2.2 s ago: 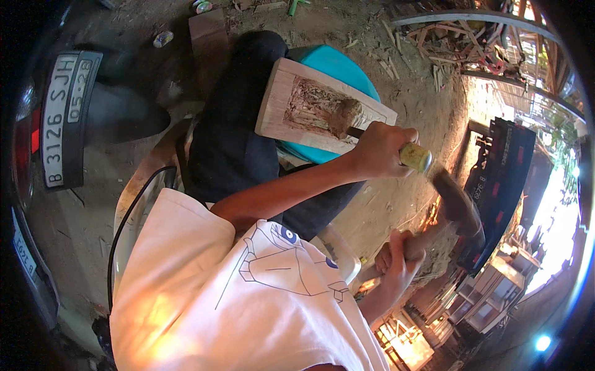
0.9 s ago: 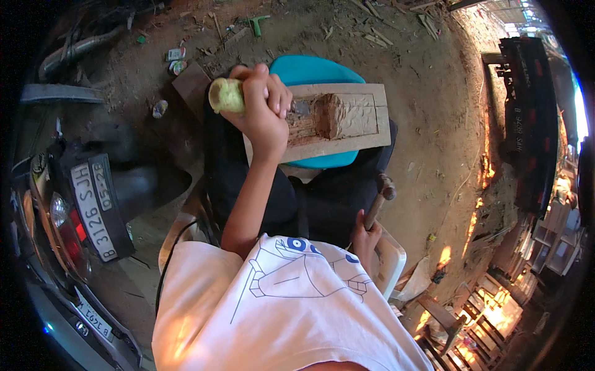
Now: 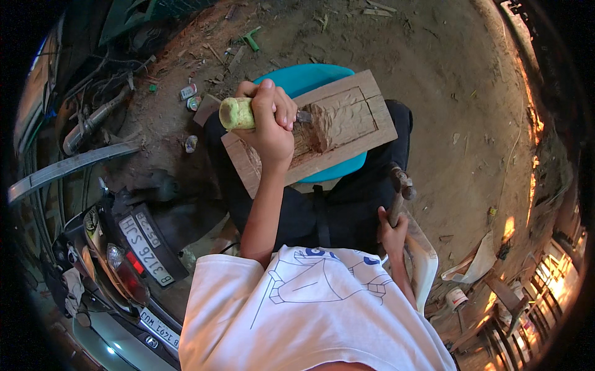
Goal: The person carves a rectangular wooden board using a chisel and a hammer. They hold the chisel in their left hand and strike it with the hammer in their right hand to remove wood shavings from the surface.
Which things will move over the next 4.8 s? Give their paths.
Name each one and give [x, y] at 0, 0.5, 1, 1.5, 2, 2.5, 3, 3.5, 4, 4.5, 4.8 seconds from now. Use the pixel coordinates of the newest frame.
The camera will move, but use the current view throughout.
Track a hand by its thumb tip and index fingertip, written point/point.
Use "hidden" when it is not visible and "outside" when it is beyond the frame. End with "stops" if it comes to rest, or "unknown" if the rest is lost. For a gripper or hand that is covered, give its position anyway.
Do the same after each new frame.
chisel with yellow handle: [263, 115] [258, 122] [273, 119] [328, 113] [352, 121] [361, 125] [347, 116] [341, 115] [340, 114] [344, 113] [339, 110]
hammer with wooden handle: [397, 201] [397, 202] [409, 202] [418, 218] [466, 238] [483, 249] [479, 249] [472, 239] [477, 242] [465, 224] [449, 200]
left hand: [268, 79]/[264, 106] [247, 91]/[252, 113] [284, 88]/[280, 109] [351, 89]/[336, 104] [388, 128]/[374, 117] [401, 134]/[382, 123] [390, 123]/[368, 111] [378, 116]/[356, 109] [377, 119]/[355, 108] [382, 116]/[360, 108] [374, 108]/[354, 100]
right hand: [382, 209]/[382, 225] [381, 209]/[384, 225] [383, 209]/[385, 222] [364, 215]/[375, 231] [424, 238]/[425, 254] [452, 247]/[444, 262] [444, 243]/[439, 260] [439, 241]/[440, 245] [419, 233]/[434, 235] [418, 223]/[433, 241] [408, 215]/[420, 227]

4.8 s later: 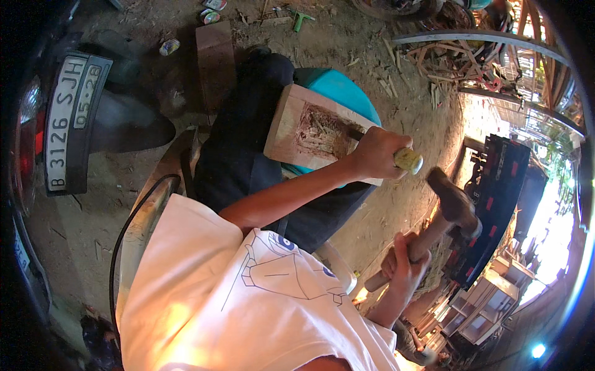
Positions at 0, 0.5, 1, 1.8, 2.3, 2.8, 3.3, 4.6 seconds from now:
hammer with wooden handle: [430, 236] [448, 271] [443, 264] [444, 252] [443, 248] [462, 270] [447, 244] [445, 248]
right hand: [398, 235]/[401, 246] [418, 260]/[420, 271] [418, 256]/[418, 263] [417, 249]/[419, 260] [416, 246]/[418, 251] [435, 256]/[432, 263] [413, 230]/[419, 238] [414, 240]/[417, 251]

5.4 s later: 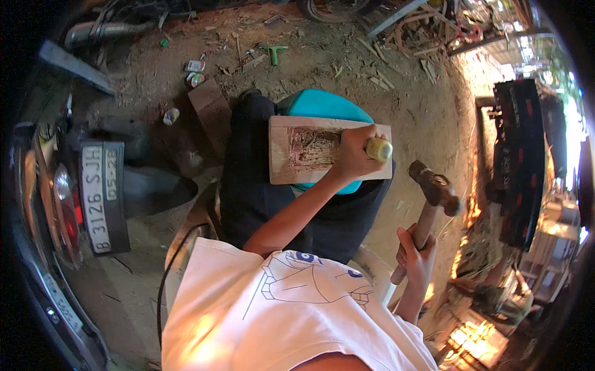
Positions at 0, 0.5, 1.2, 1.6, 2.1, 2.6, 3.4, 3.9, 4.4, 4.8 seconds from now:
chisel with yellow handle: [367, 146] [284, 129] [294, 132] [286, 125] [284, 123] [276, 137] [280, 138] [283, 136] [289, 132] [300, 126]
hammer with wooden handle: [425, 221] [367, 226] [366, 228] [368, 228] [368, 227] [369, 228] [370, 227] [371, 228] [372, 213] [362, 173]
left hand: [385, 141]/[374, 144] [292, 106]/[284, 124] [311, 119]/[300, 132] [298, 114]/[290, 118] [302, 104]/[288, 107] [280, 109]/[274, 127] [287, 117]/[284, 128] [294, 117]/[287, 130] [311, 119]/[301, 132] [325, 118]/[314, 120]
right hand: [399, 229]/[403, 242] [350, 231]/[348, 242] [351, 229]/[352, 236] [352, 229]/[354, 237] [353, 228]/[355, 239] [354, 228]/[355, 236] [355, 227]/[357, 240] [355, 227]/[357, 240] [352, 226]/[349, 235] [359, 211]/[358, 213]

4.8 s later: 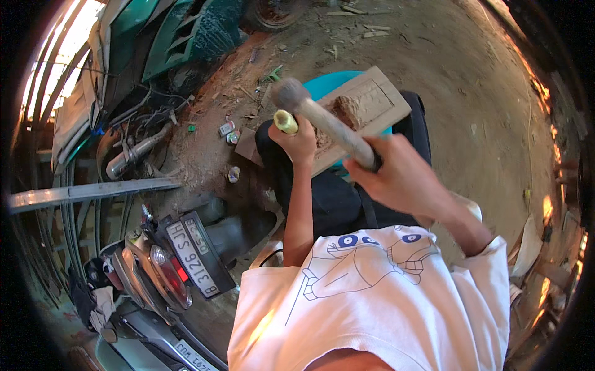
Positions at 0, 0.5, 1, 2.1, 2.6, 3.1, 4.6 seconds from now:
chisel with yellow handle: [290, 125] [278, 129] [283, 126] [270, 130] [268, 130] hidden [259, 129]
hammer with wooden handle: [333, 128] [292, 117] [315, 130] [298, 129] [279, 119] [258, 135] [240, 148]
left hand: [302, 105]/[298, 113] [286, 109]/[288, 112] [292, 108]/[290, 115] [275, 113]/[270, 113] [274, 110]/[272, 113] [266, 120]/[271, 118] [269, 131]/[268, 124]
right hand: [351, 161]/[360, 163] [342, 162]/[349, 156] [351, 161]/[355, 156] [337, 158]/[342, 150] [328, 158]/[339, 152] [323, 158]/[328, 152] [307, 173]/[305, 160]

